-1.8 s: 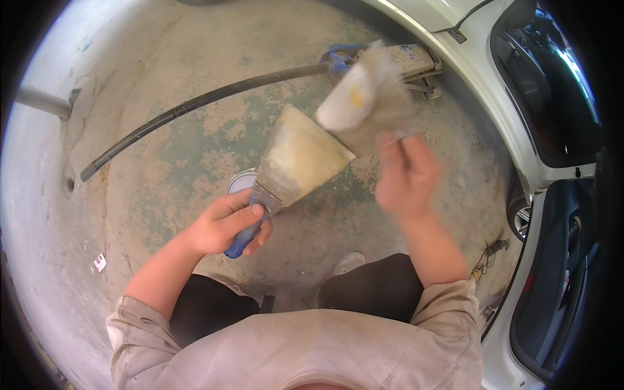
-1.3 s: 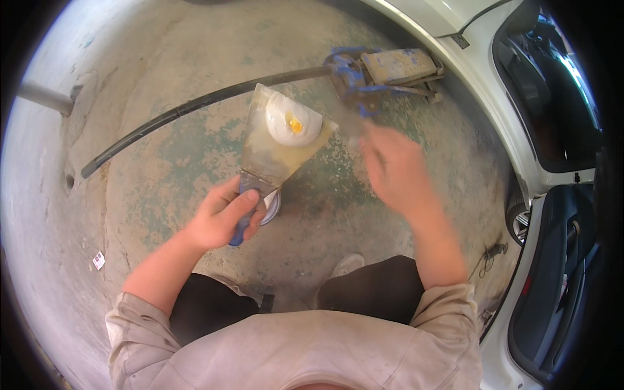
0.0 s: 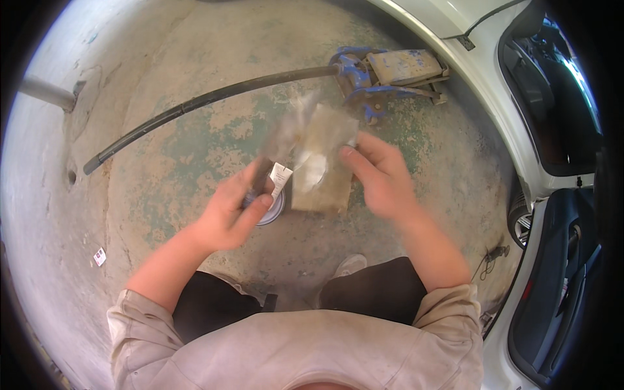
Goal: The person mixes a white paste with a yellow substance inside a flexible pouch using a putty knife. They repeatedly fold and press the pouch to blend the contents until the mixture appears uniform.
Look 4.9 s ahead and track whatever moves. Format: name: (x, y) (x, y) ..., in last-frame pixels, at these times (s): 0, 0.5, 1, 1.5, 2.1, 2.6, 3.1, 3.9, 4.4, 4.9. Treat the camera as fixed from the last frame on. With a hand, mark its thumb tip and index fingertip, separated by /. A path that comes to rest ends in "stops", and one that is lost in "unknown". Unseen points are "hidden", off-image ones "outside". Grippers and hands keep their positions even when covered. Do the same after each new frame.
blue-handled putty knife: (276, 151) (306, 176) (301, 174) (288, 169) (276, 164) (283, 168) (309, 177) (295, 164) (287, 174) (289, 175)
rectangular metal spreader: (325, 159) (367, 171) (396, 100) (343, 150) (310, 146) (328, 122) (301, 129) (408, 102) (338, 141) (347, 134)
left hand: (266, 203)/(273, 171) (255, 196)/(283, 166) (279, 210)/(286, 215) (266, 214)/(277, 212) (276, 195)/(277, 200) (264, 207)/(270, 209) (264, 201)/(282, 156) (266, 196)/(284, 202) (266, 210)/(270, 220) (262, 209)/(271, 218)
right hand: (343, 155)/(328, 150) (379, 141)/(359, 134) (406, 136)/(400, 125) (377, 168)/(370, 158) (336, 180)/(324, 145) (357, 151)/(347, 128) (342, 151)/(321, 145) (430, 124)/(425, 106) (365, 173)/(349, 150) (368, 174)/(369, 169)

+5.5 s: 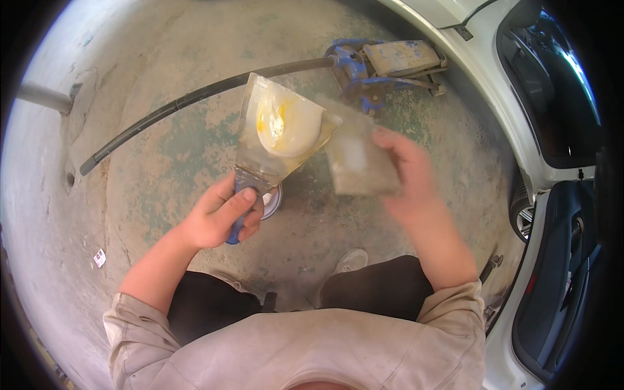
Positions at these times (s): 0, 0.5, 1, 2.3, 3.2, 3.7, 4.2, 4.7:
blue-handled putty knife: (271, 148) (283, 164) (267, 143) (292, 172) (290, 172) (288, 172) (286, 165) (296, 176)
rectangular metal spreader: (359, 151) (362, 131) (332, 183) (345, 178) (339, 139) (362, 121) (351, 178) (391, 107)
left hand: (251, 189)/(269, 188) (255, 204)/(274, 207) (244, 187)/(263, 187) (252, 201)/(269, 156) (263, 210)/(272, 213) (257, 208)/(270, 213) (252, 201)/(271, 207) (261, 209)/(271, 218)
right hand: (381, 133)/(366, 131) (380, 165)/(376, 143) (355, 151)/(339, 148) (360, 151)/(337, 141) (364, 166)/(347, 135) (377, 160)/(375, 150) (364, 141)/(343, 133) (403, 144)/(401, 116)

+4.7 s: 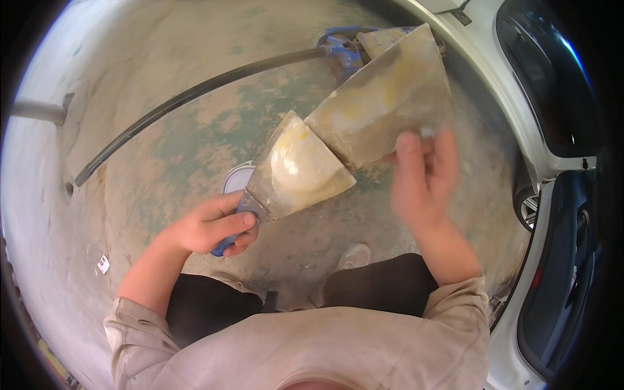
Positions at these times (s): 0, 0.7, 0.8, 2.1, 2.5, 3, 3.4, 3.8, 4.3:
blue-handled putty knife: (286, 178) (260, 149) (255, 149) (269, 163) (263, 153) (273, 164) (286, 183) (273, 157) (293, 181)
rectangular metal spreader: (385, 99) (322, 187) (344, 162) (372, 116) (323, 166) (306, 177) (338, 185) (395, 127) (361, 120)
left hand: (250, 217)/(262, 224) (235, 198)/(254, 191) (233, 197)/(251, 191) (246, 208)/(251, 208) (225, 207)/(248, 206) (253, 206)/(257, 159) (249, 211)/(263, 173) (260, 210)/(265, 183) (264, 224)/(281, 225)
right hand: (400, 141)/(397, 109) (345, 155)/(330, 155) (370, 137)/(358, 138) (402, 108)/(389, 103) (338, 179)/(331, 163) (316, 154)/(295, 144) (356, 157)/(331, 146) (433, 122)/(407, 92) (379, 159)/(375, 142)

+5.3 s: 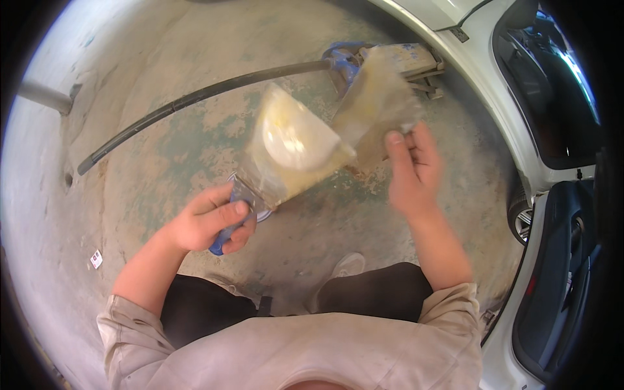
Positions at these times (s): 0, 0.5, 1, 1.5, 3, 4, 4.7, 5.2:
blue-handled putty knife: (279, 161) (285, 171) (291, 188) (271, 148) (268, 160) (291, 158) (283, 162) (279, 161)
rectangular metal spreader: (378, 107) (387, 104) (387, 113) (377, 110) (317, 112) (355, 151) (323, 115) (342, 104)
left hand: (243, 202)/(262, 206) (248, 209)/(262, 217) (244, 223)/(264, 232) (251, 195)/(261, 200) (246, 210)/(256, 207) (242, 184)/(263, 148) (256, 197)/(272, 198) (250, 202)/(268, 199)
right hand: (389, 139)/(389, 116) (400, 123)/(394, 104) (383, 132)/(373, 112) (399, 111)/(388, 91) (345, 151)/(342, 145) (371, 130)/(347, 117) (348, 143)/(337, 120) (357, 143)/(371, 154)

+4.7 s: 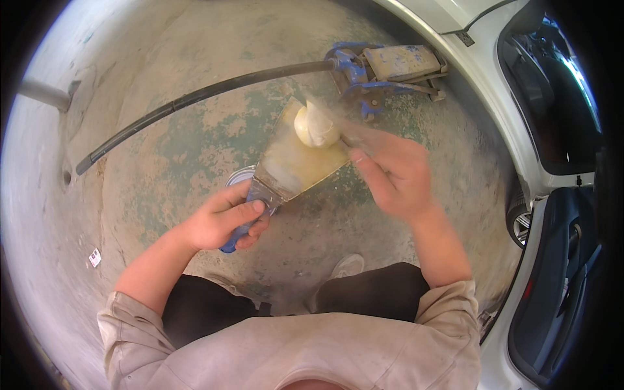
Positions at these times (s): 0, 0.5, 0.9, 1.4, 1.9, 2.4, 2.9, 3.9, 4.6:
blue-handled putty knife: (288, 168) (284, 167) (270, 148) (262, 147) (267, 157) (304, 178) (276, 154) (315, 202) (275, 150)
rectangular metal spreader: (331, 122) (350, 110) (326, 117) (292, 137) (314, 116) (323, 118) (403, 96) (362, 110) (381, 93)
left hand: (260, 203)/(276, 204) (254, 209)/(272, 205) (260, 186)/(272, 186) (261, 184)/(269, 187) (242, 197)/(257, 197) (254, 195)/(280, 159) (258, 192)/(274, 186) (278, 221)/(302, 240) (239, 188)/(267, 197)
right hand: (356, 152)/(345, 128) (365, 152)/(378, 162) (357, 157)/(344, 124) (321, 173)/(304, 138) (348, 147)/(335, 130) (348, 141)/(328, 135) (432, 108)/(421, 91) (365, 119)/(337, 101) (392, 114)/(395, 90)

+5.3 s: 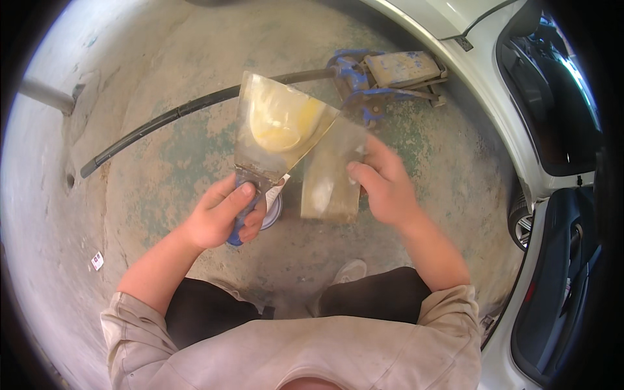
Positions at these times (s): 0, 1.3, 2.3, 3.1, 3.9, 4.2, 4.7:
blue-handled putty knife: (270, 146) (262, 143) (282, 160) (222, 165) (211, 199) (230, 203) (251, 195)
rectangular metal spreader: (333, 168) (344, 174) (341, 170) (312, 187) (322, 202) (326, 198) (340, 195)
left hand: (248, 182)/(276, 184) (244, 175)/(268, 176) (249, 201)/(277, 207) (262, 217)/(275, 193) (286, 225)/(307, 197) (274, 218)/(294, 186) (239, 211)/(248, 173)
right hand: (350, 167)/(339, 148) (363, 164)/(347, 148) (362, 175)/(353, 153) (334, 174)/(320, 174) (343, 188)/(331, 196) (346, 189)/(335, 194) (362, 181)/(349, 180)

